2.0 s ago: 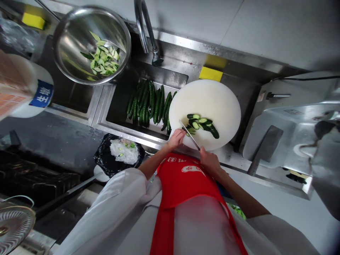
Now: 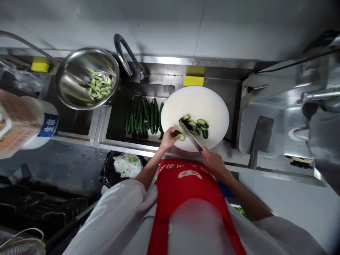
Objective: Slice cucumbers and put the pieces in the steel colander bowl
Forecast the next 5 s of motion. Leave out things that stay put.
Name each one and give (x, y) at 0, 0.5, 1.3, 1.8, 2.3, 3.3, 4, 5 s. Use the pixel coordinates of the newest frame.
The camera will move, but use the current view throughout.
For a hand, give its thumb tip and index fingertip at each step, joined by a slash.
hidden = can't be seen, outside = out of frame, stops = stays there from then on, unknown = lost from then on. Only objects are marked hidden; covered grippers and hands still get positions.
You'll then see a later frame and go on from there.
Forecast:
steel cleaver with black handle: (192, 138) (189, 140) (184, 138) (182, 137) (181, 137) (179, 138) (181, 134) (185, 143)
left hand: (180, 133)/(176, 128) (179, 137)/(181, 136) (179, 138)/(181, 136) (177, 139)/(180, 137) (177, 139)/(179, 137) (175, 139)/(179, 137) (173, 136)/(176, 135) (200, 124)/(204, 121)
right hand: (203, 153)/(204, 153) (198, 159)/(199, 154) (193, 155)/(193, 149) (191, 154)/(192, 149) (190, 152)/(191, 149) (189, 153)/(190, 151) (191, 149)/(193, 149) (194, 153)/(195, 153)

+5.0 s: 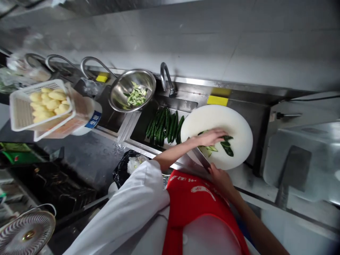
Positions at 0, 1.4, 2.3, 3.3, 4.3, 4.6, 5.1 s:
steel cleaver with black handle: (201, 157) (200, 150) (199, 150) (199, 151) (198, 151) (198, 152) (197, 157)
cucumber chunk: (225, 138) (195, 147) (194, 147) (194, 148) (193, 148) (193, 148) hidden
left hand: (221, 141)/(226, 138) (196, 149)/(199, 148) (195, 150)/(198, 149) (194, 151)/(197, 149) (193, 151)/(196, 149) (193, 151)/(196, 150) (208, 127)/(211, 126)

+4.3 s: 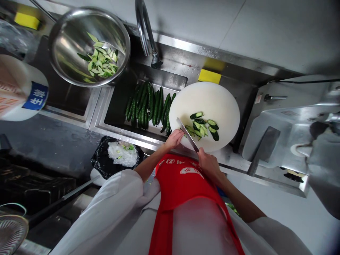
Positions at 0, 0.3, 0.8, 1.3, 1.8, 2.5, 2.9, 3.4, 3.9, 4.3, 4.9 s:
cucumber chunk: hidden hidden hidden (216, 112) (187, 131) (188, 130) (187, 130) (186, 131) stops
left hand: (183, 137)/(186, 134) (183, 137)/(186, 135) (203, 111)/(206, 109) (212, 120)/(218, 111) (188, 131)/(187, 129) (187, 133)/(190, 133) (186, 133)/(188, 134) (186, 134)/(189, 133) (184, 134)/(187, 133) stops
right hand: (195, 155)/(198, 154) (195, 154)/(197, 152) (198, 155)/(198, 153) (200, 153)/(200, 152) (203, 153)/(202, 152) (202, 155)/(201, 150) (200, 153)/(200, 150) (198, 153)/(198, 151) stops

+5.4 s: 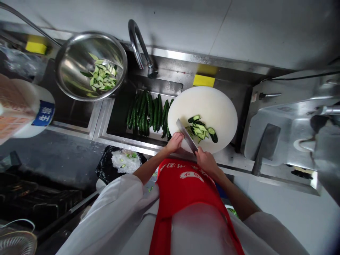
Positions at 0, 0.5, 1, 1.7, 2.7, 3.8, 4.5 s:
steel cleaver with black handle: (188, 137) (188, 145) (196, 143) (196, 145) (191, 142) (188, 139) (186, 138)
cucumber chunk: hidden hidden (206, 114) (187, 137) (185, 136) stops
left hand: (183, 139)/(186, 137) (210, 132)/(217, 133) (210, 120)/(208, 114) (188, 138)/(189, 137) (185, 139)/(188, 138) (182, 140)/(187, 138) (182, 140)/(186, 138)
right hand: (197, 153)/(199, 154) (197, 159)/(198, 157) (204, 156)/(204, 155) (204, 163)/(204, 161) (199, 159)/(199, 156) (196, 157)/(197, 155) (196, 156)/(196, 155)

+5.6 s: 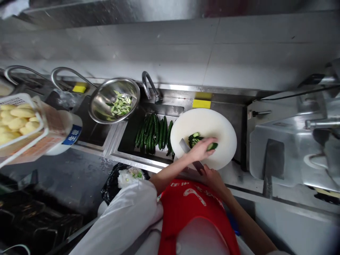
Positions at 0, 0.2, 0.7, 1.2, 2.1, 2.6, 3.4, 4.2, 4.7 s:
steel cleaver with black handle: (190, 154) (196, 157) (196, 155) (193, 156) (192, 156) (191, 158) (193, 160) (193, 159) (215, 162)
cucumber chunk: (212, 147) (184, 144) (179, 152) (187, 151) (185, 153) (185, 153) (184, 153) (184, 154) hidden
left hand: (211, 151)/(214, 144) (188, 144)/(185, 141) (180, 151)/(179, 151) (188, 155)/(190, 156) (186, 157)/(188, 155) (185, 157)/(188, 155) (184, 158)/(188, 155) (184, 158)/(187, 156) (214, 171)/(217, 157)
right hand: (202, 170)/(203, 170) (204, 168)/(206, 170) (204, 170)/(206, 172) (203, 173)/(204, 172) (203, 173)/(204, 172) (203, 174)/(205, 173) (204, 175)/(206, 174) (207, 173)/(209, 174) (224, 176)/(227, 173)

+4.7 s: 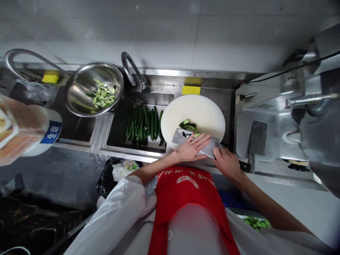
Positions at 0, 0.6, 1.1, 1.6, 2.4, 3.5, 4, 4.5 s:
steel cleaver with black handle: (205, 146) (224, 143) (203, 137) (193, 134) hidden (107, 93) (193, 122) (184, 120)
pile of cucumber slices: (189, 128) (191, 131) (191, 131) (191, 129) (96, 88) (97, 97) stops
left hand: (204, 153)/(206, 140) (192, 143)/(191, 125) (199, 141)/(198, 127) (197, 136)/(195, 124) (83, 81)/(72, 78) (67, 99)/(70, 96) (158, 125)/(156, 124) (165, 127)/(163, 125)
right hand: (213, 157)/(216, 154) (231, 162)/(232, 164) (202, 151)/(204, 155) (189, 145)/(190, 148) unknown

